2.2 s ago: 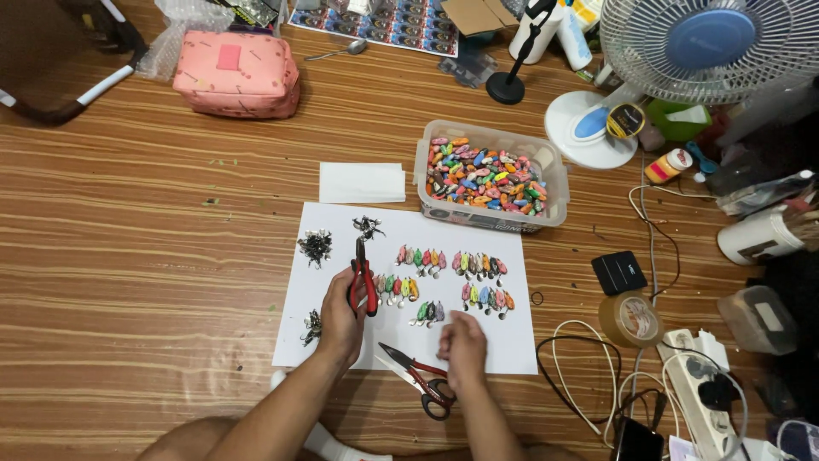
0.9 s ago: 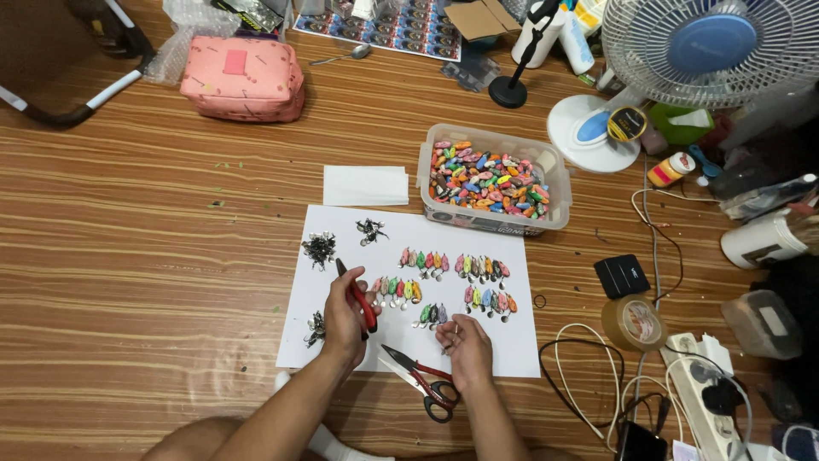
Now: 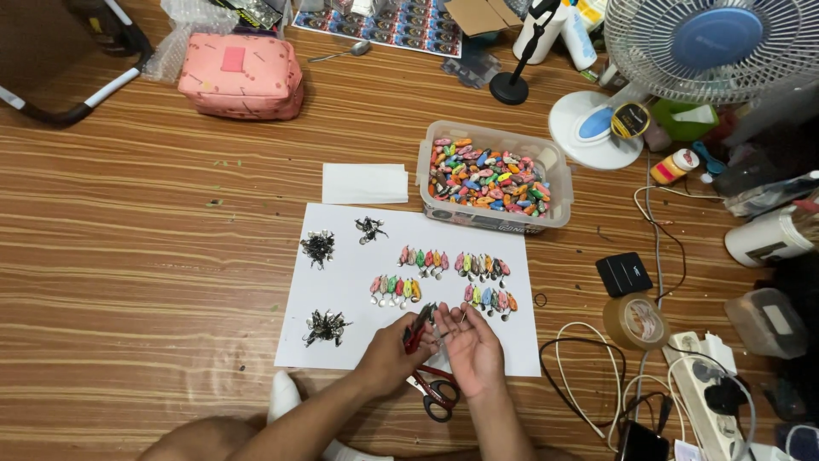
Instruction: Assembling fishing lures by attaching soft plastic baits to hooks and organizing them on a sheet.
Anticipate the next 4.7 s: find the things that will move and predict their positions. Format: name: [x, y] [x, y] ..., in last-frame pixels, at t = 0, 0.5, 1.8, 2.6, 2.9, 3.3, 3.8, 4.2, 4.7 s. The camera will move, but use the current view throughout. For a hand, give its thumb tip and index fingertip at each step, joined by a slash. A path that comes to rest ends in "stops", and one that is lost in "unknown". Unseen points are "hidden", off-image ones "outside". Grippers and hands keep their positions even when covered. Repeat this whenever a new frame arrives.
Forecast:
red-handled pliers: [417, 328] [392, 304] [387, 295] [399, 331] [403, 333] [379, 296] [387, 324] [390, 325] [366, 324]
fishing hook with thin wire: [445, 334] [425, 315] [424, 320] [422, 324] [423, 324] [482, 305] [470, 305] [468, 314] [457, 334]
left hand: [432, 352]/[430, 338] [419, 316]/[415, 311] [419, 309]/[414, 298] [422, 347]/[423, 325] [422, 352]/[421, 332] [403, 299]/[398, 292] [390, 335]/[389, 314] [394, 338]/[396, 317] [423, 323]/[422, 305]
right hand: [471, 310]/[465, 308] [436, 320]/[433, 306] [424, 331]/[427, 323] [436, 325]/[426, 323] [433, 326]/[431, 320] [475, 312]/[490, 296] [469, 303]/[471, 291] [472, 302]/[470, 298] [462, 321]/[465, 311]

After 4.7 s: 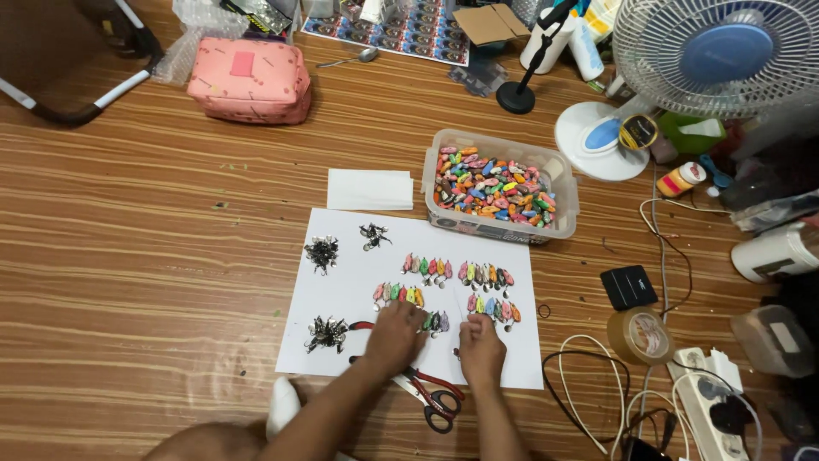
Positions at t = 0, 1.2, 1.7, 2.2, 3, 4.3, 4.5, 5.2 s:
fishing hook with thin wire: [459, 343] hidden hidden hidden [457, 345] hidden hidden [452, 320]
left hand: [426, 331]/[425, 312] [426, 330]/[424, 310] [423, 332]/[424, 308] [425, 339]/[420, 320] [390, 341]/[386, 313] [435, 309]/[412, 272] [436, 303]/[412, 267] [413, 271]/[400, 252]
right hand: [465, 330]/[468, 320] [433, 335]/[438, 313] [436, 333]/[440, 310] [436, 342]/[436, 319] [463, 333]/[472, 319] [453, 331]/[457, 321] stops

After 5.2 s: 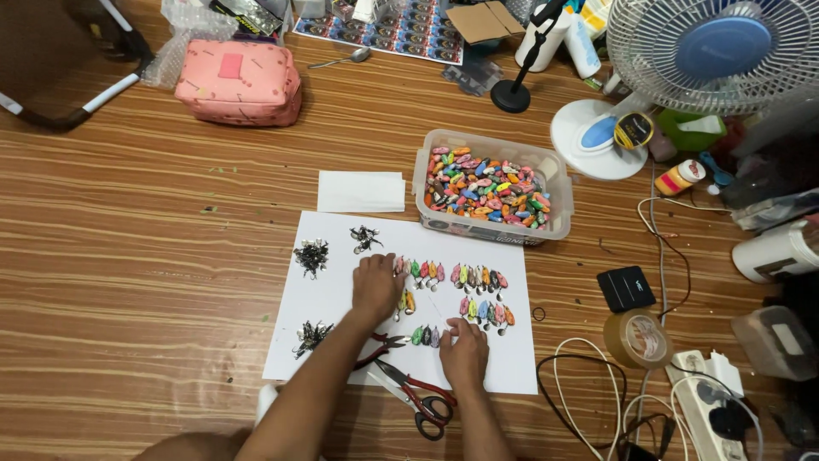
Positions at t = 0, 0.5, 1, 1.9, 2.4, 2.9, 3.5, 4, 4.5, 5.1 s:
left hand: [403, 274]/[391, 255] [399, 277]/[398, 255] [397, 277]/[398, 260] [350, 294]/[352, 275] [365, 302]/[359, 286] [370, 302]/[364, 291] [369, 305]/[363, 291] [363, 304]/[359, 288] [418, 339]/[418, 313] [425, 342]/[428, 313]
right hand: [447, 336]/[449, 325] [448, 337]/[450, 325] [448, 336]/[451, 323] [447, 334]/[447, 322] [438, 344]/[438, 330] [450, 332]/[455, 320] [444, 324]/[451, 315] [444, 325]/[447, 323] [436, 344]/[436, 319] [435, 343]/[432, 319]

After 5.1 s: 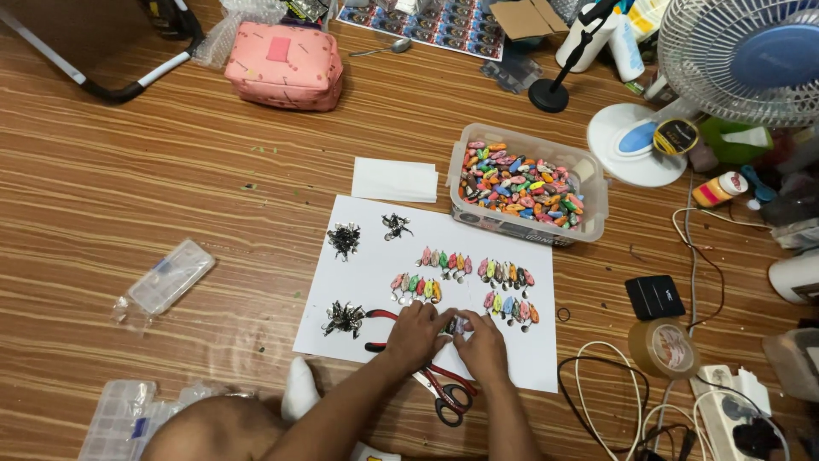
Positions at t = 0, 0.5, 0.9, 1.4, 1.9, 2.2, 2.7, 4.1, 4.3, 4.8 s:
fishing hook with thin wire: hidden hidden hidden [448, 292] [449, 304] [446, 303] [446, 300] stops
pink soft plastic lure: [426, 256] [426, 256] [427, 258] [445, 277] [448, 287] [446, 288] [443, 289] [443, 289] [443, 288] [437, 281]
left hand: [449, 336]/[453, 309] [437, 294]/[430, 272] [427, 271]/[426, 246] [441, 294]/[446, 265] [444, 307]/[448, 285] [444, 293]/[445, 288] [443, 294]/[443, 288] [440, 284]/[445, 272] [440, 283]/[444, 274] [433, 274]/[436, 267]
right hand: [459, 339]/[457, 315] [460, 334]/[464, 311] [461, 308]/[464, 292] [444, 307]/[454, 279] [446, 316]/[452, 294] [444, 311]/[451, 296] [443, 311]/[452, 299] [442, 311]/[450, 292] stops

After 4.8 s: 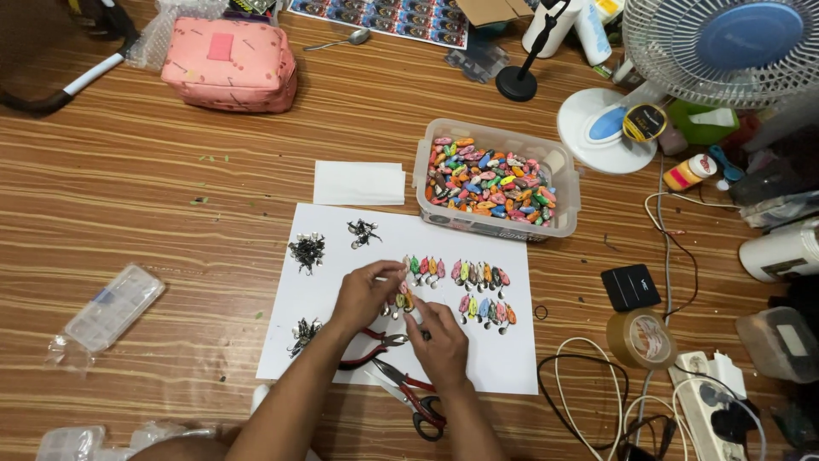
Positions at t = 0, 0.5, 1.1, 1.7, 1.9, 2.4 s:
fishing hook with thin wire: [409, 307] [448, 342] [445, 314] [466, 331] [457, 353] [449, 318]
pink soft plastic lure: [403, 287] [402, 258] [402, 258] [398, 264] stops
left hand: [401, 279]/[404, 271] [403, 256]/[403, 255] [401, 258]/[399, 255] [447, 356]/[456, 331] [445, 372]/[454, 369] [432, 317]/[445, 318]
right hand: [408, 318]/[415, 298] [449, 313]/[452, 300] [449, 316]/[451, 318] [470, 329]/[460, 322] [472, 336]/[462, 330] [468, 304]/[460, 294]

